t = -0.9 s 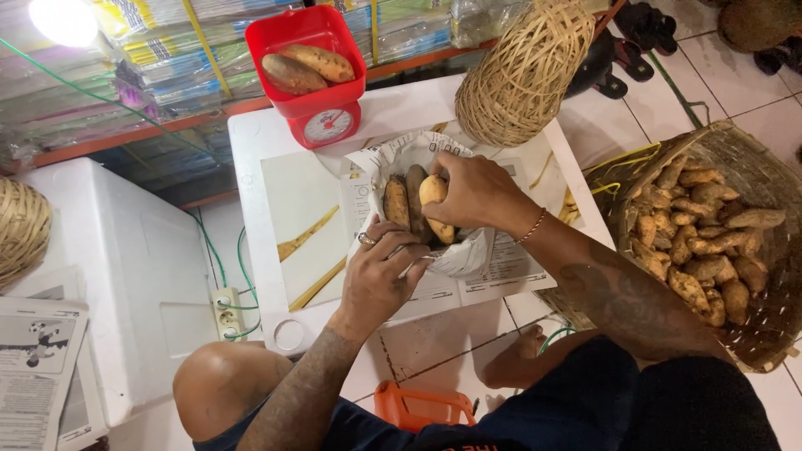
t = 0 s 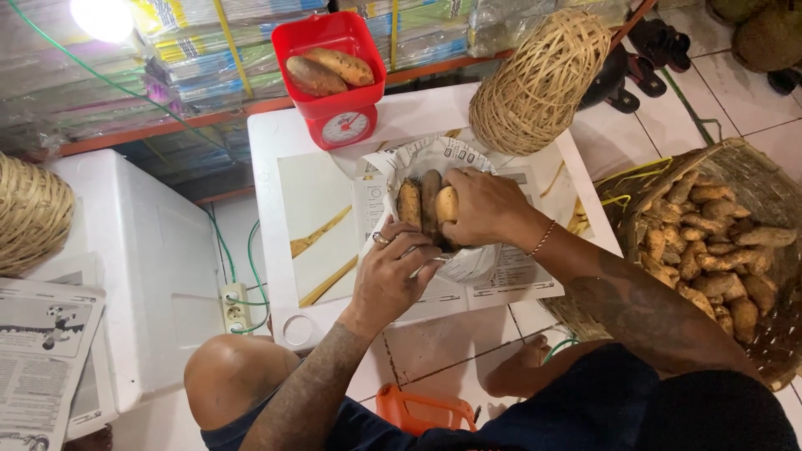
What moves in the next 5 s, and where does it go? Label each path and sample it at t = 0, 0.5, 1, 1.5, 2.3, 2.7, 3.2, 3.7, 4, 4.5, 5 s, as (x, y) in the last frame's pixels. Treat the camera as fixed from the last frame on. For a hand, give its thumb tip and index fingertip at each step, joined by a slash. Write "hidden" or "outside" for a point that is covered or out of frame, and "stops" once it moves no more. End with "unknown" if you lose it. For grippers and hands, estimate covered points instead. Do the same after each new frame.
long orange sweet potato: (342, 65) (342, 65) (342, 65) (327, 60) (319, 48) (338, 57) (423, 191) (427, 192) (426, 193) (440, 229) (440, 229)
right hand: (442, 226)/(447, 190) (431, 187)/(415, 151) (418, 166)/(430, 166) (345, 78)/(334, 63) (337, 75)/(324, 38) (348, 81)/(342, 30) (436, 209)/(417, 182) (438, 206)/(430, 179) (428, 202)/(435, 180) (336, 99)/(333, 69) (312, 85)/(310, 69)

